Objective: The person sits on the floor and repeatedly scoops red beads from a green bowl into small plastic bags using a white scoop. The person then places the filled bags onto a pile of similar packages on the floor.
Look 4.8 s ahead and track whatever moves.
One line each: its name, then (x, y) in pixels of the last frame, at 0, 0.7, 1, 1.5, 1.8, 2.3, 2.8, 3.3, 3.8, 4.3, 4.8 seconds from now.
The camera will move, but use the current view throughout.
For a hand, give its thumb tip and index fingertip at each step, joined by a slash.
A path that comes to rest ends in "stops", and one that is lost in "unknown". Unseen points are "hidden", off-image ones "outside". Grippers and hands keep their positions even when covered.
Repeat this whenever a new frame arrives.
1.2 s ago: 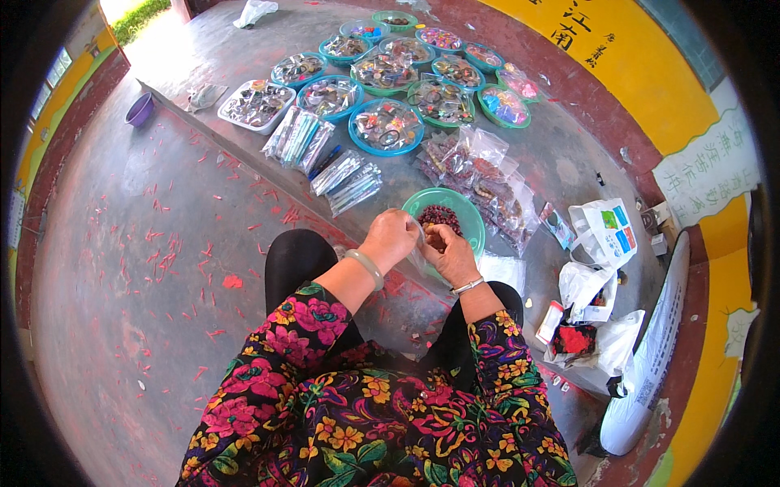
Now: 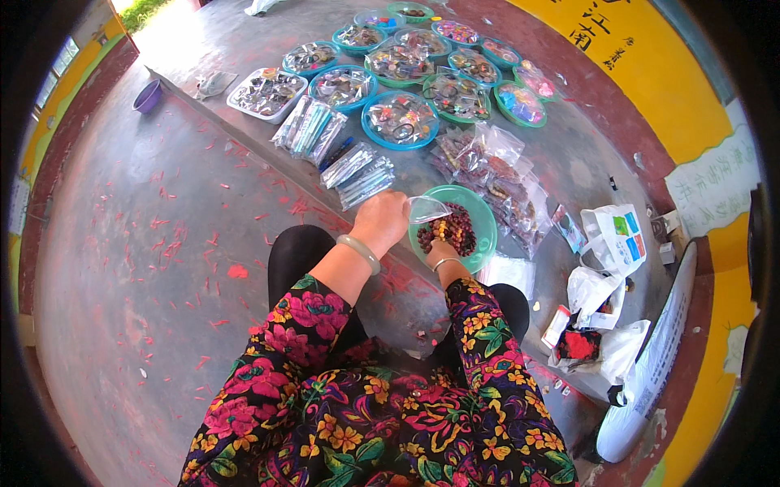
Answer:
clear plastic zip bag: (428, 209) (424, 231) (428, 245) (422, 241) (393, 217) (405, 205) (431, 212) (434, 221) (432, 228) (451, 220) (462, 204)
dark red bead bracelet: hidden (478, 219) (449, 235) (432, 247) (430, 247) (432, 236) (438, 208) (439, 214) (432, 231) (452, 239) (447, 238)
left hand: (407, 202)/(399, 208) (410, 220)/(404, 226) (419, 228)/(413, 233) (420, 237)/(416, 239) (416, 246)/(410, 249) (427, 236)/(417, 241) (420, 194)/(430, 201) (422, 199)/(432, 205) (420, 209)/(425, 218) (441, 211)/(446, 200) (441, 215)/(449, 213)
right hand: (430, 252)/(433, 245) (487, 226)/(485, 215) (464, 238)/(460, 225) (446, 249)/(442, 238) (434, 247)/(437, 241) (430, 242)/(435, 227) (476, 217)/(477, 211) (465, 218)/(466, 213) (468, 219)/(469, 220) (510, 205)/(509, 205) (508, 208)/(494, 206)

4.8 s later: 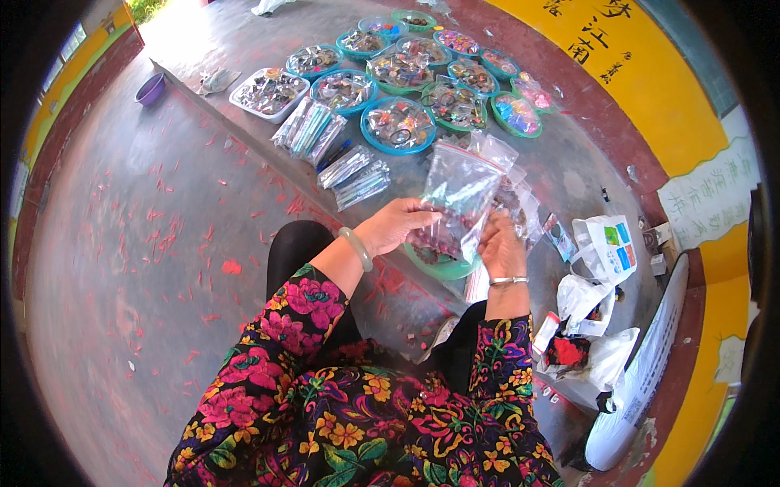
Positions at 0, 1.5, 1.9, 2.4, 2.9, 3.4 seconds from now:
clear plastic zip bag: (456, 201) (517, 213) (527, 237) stops
dark red bead bracelet: (440, 237) (511, 219) (519, 240) stops
left hand: (434, 217)/(443, 215) (435, 236)/(431, 239) (434, 242)/(428, 244) stops
right hand: (500, 212)/(486, 210) (522, 229)/(519, 231) (505, 301)/(504, 303) (472, 290)/(481, 290) (479, 292)/(478, 296) (508, 286)/(504, 288)

